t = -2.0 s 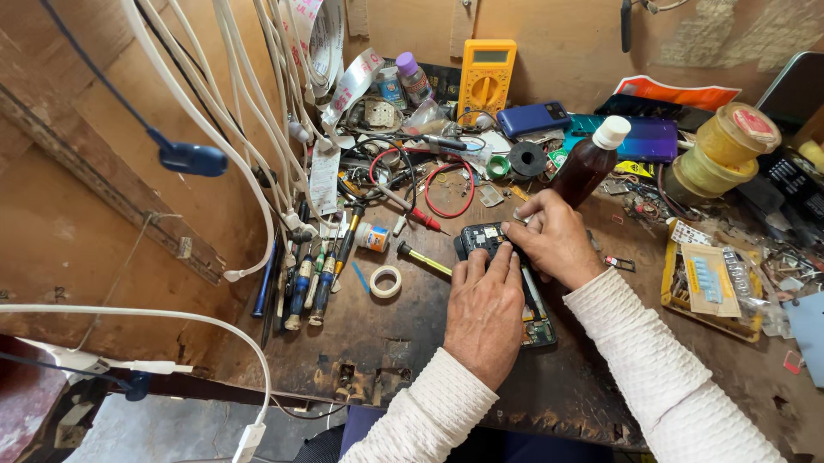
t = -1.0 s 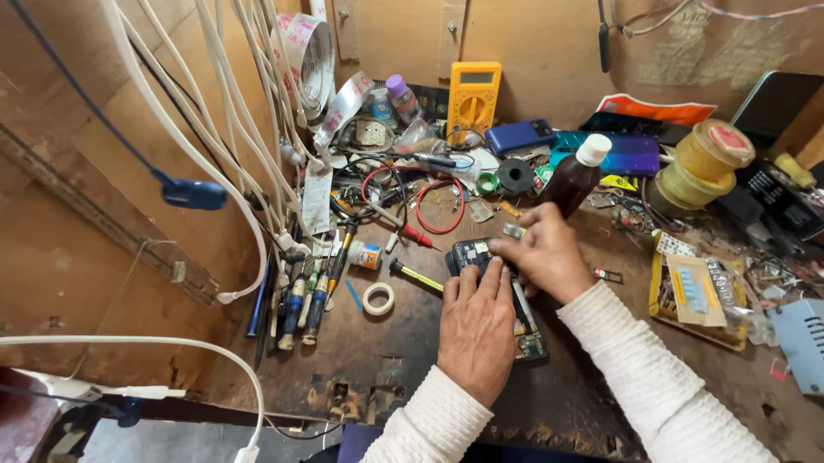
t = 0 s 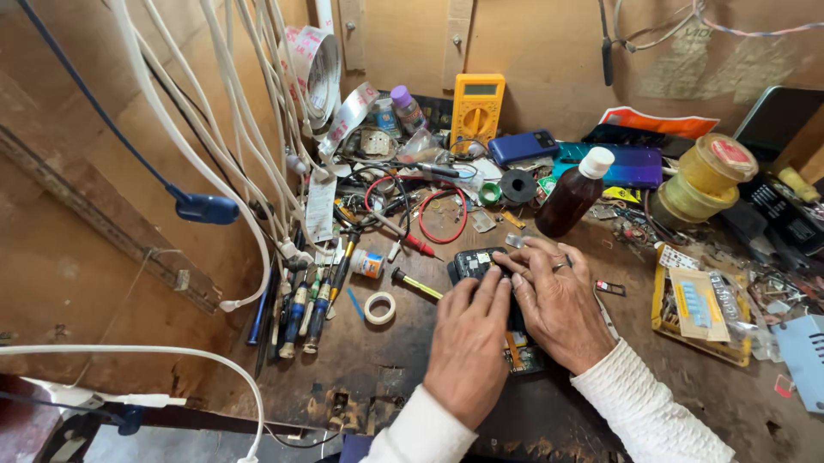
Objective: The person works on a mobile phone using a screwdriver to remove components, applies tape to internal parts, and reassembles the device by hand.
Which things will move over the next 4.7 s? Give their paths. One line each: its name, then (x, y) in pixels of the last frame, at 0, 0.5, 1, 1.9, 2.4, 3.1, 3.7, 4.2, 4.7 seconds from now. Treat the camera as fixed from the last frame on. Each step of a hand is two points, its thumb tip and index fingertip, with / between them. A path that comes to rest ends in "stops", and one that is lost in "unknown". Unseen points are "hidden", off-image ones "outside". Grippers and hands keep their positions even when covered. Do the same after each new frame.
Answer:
yellow screwdriver with black cap: (421, 286) (421, 286) (421, 286) (421, 286) (421, 286) (421, 286) (421, 286) (421, 286) (466, 270)
left hand: (494, 333)/(500, 278) (460, 374)/(474, 312) (457, 366)/(469, 307) (495, 366)/(496, 313) (493, 370)/(491, 314) (516, 336)/(518, 303) (490, 284)/(486, 265) (457, 277)/(448, 262) (395, 267)/(377, 252)
right hand: (517, 278)/(511, 253) (517, 279)/(515, 258) (605, 254)/(606, 237) (622, 284)/(635, 286) (629, 273)/(640, 276) (555, 297)/(556, 296) (510, 284)/(517, 282) (476, 275)/(476, 266) (416, 281)/(422, 273)

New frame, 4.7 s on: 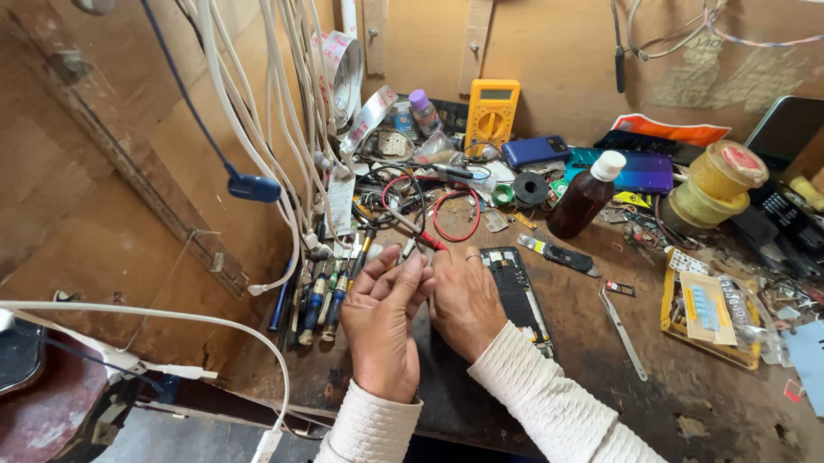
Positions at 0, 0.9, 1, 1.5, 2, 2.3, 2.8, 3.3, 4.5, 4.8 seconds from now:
yellow screwdriver with black cap: (477, 266) (576, 236) (569, 239) (577, 246) (563, 251) (560, 248) (539, 255) (533, 256) (554, 249) (535, 246)
left hand: (413, 263)/(395, 248) (452, 257)/(438, 243) (461, 255)/(447, 241) (456, 256)/(442, 243) (455, 252)/(444, 243) (465, 253)/(448, 240) (468, 259)/(453, 250) (469, 261)/(453, 253) (458, 261)/(455, 256) (500, 326)/(491, 295)
right hand: (431, 278)/(438, 270) (572, 235)/(585, 228) (563, 239)/(579, 231) (571, 244)/(600, 227) (556, 251)/(586, 230) (554, 250)/(592, 219) (530, 257)/(565, 232) (525, 259)/(561, 234) (542, 244)/(569, 228) (525, 245)/(547, 220)

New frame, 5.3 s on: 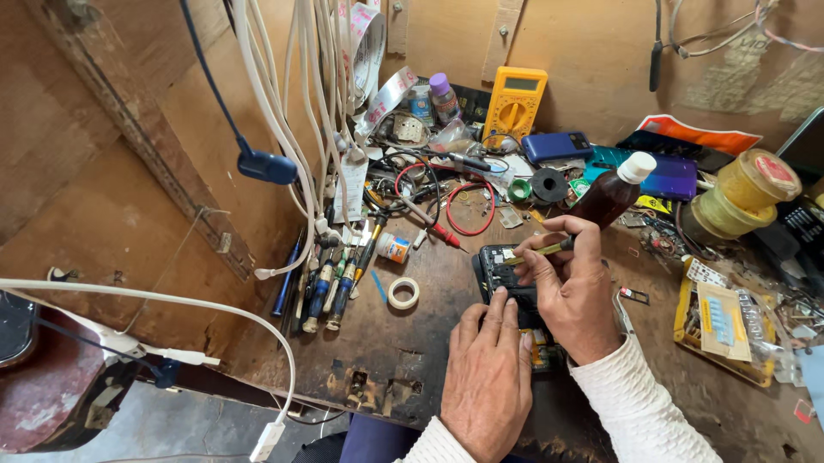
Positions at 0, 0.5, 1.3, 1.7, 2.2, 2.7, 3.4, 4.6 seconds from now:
yellow screwdriver with black cap: (541, 251) (534, 252) (521, 237) stops
right hand: (528, 254)/(548, 225) (522, 256)/(541, 227) (508, 250)/(517, 227) (500, 242)/(514, 219) (498, 240)/(520, 219) (497, 243)/(519, 220) (498, 248)/(510, 221) (500, 239)/(526, 219)

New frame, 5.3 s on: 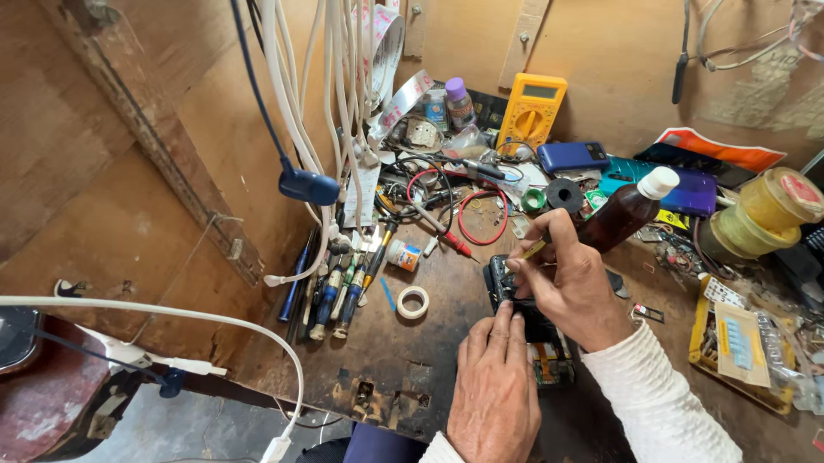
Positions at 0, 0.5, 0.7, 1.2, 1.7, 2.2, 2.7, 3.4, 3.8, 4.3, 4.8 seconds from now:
yellow screwdriver with black cap: (533, 250) (569, 274) (561, 279) (560, 279) (555, 282) (553, 283) (584, 273) (585, 323) (579, 317) (578, 320) (587, 325)
left hand: (527, 361)/(512, 315) (527, 362)/(515, 317) (525, 362)/(512, 319) (525, 363)/(513, 320) (524, 363)/(512, 320) (524, 365)/(512, 321) (520, 368)/(511, 322) (499, 337)/(483, 297) (511, 299)/(508, 280) (512, 290)/(514, 269) (506, 287)/(517, 275)
right hand: (515, 256)/(532, 238) (550, 270)/(581, 254) (545, 274)/(574, 264) (544, 276)/(574, 267) (539, 274)/(570, 270) (537, 277)/(569, 276) (566, 261)/(602, 257) (553, 311)/(576, 325) (534, 309)/(568, 328) stops

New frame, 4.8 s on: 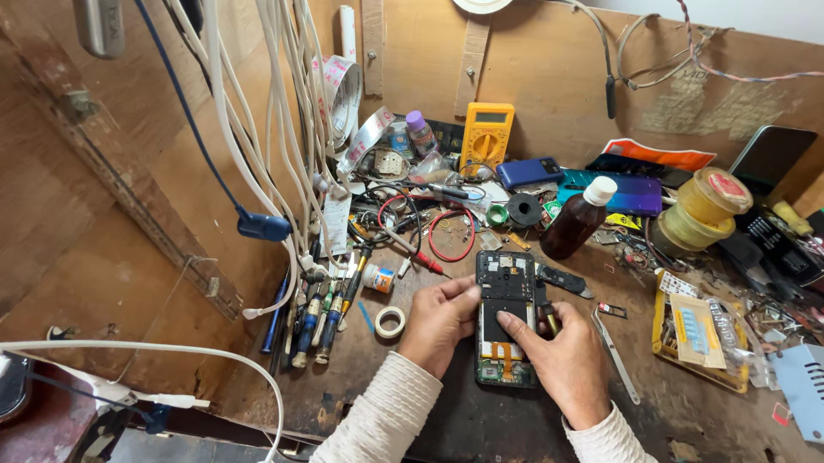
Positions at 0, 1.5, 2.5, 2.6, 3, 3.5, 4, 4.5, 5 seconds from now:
yellow screwdriver with black cap: (552, 323) (567, 297) (560, 297) stops
left hand: (475, 295)/(486, 282) (476, 283)/(487, 278) (485, 290)/(487, 273) (484, 290)/(487, 274) (487, 290)/(487, 268) (485, 289)/(487, 269) (484, 289)/(486, 269) (484, 289)/(489, 271) (468, 270)/(484, 272)
right hand: (504, 318)/(536, 331) (540, 287)/(540, 293) (534, 291)/(531, 293) (534, 292)/(531, 292) (538, 290)/(534, 292) (541, 289)/(535, 289) (541, 287)/(536, 292) (534, 291)/(530, 295) (533, 293)/(530, 294)

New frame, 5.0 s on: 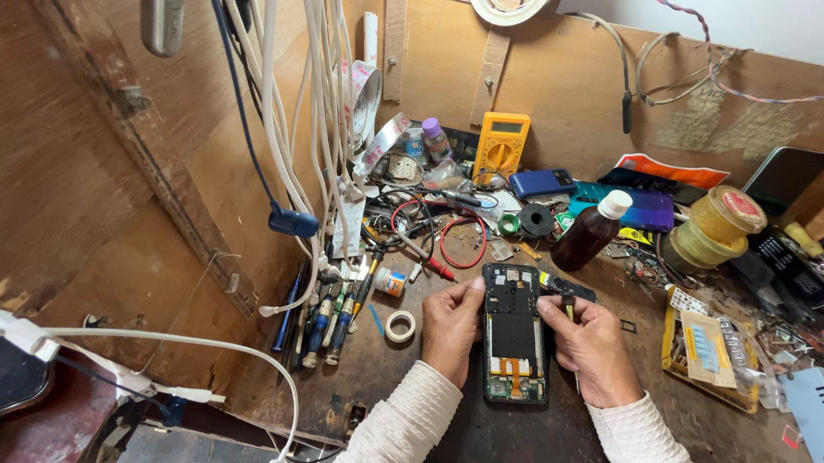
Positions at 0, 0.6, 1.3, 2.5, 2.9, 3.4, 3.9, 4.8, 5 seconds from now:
left hand: (481, 280)/(497, 283) (483, 282)/(492, 277) (480, 283)/(492, 277) (492, 298)/(498, 285) (485, 290)/(496, 284) (471, 277)/(493, 288) (482, 286)/(495, 288) stops
right hand: (546, 306)/(541, 308) (548, 308)/(543, 307) (549, 308)/(545, 306) (546, 308)/(539, 308) (547, 308)/(539, 309) (548, 306)/(539, 310) (546, 306)/(537, 312) (526, 315)/(528, 309) (540, 312)/(538, 308)

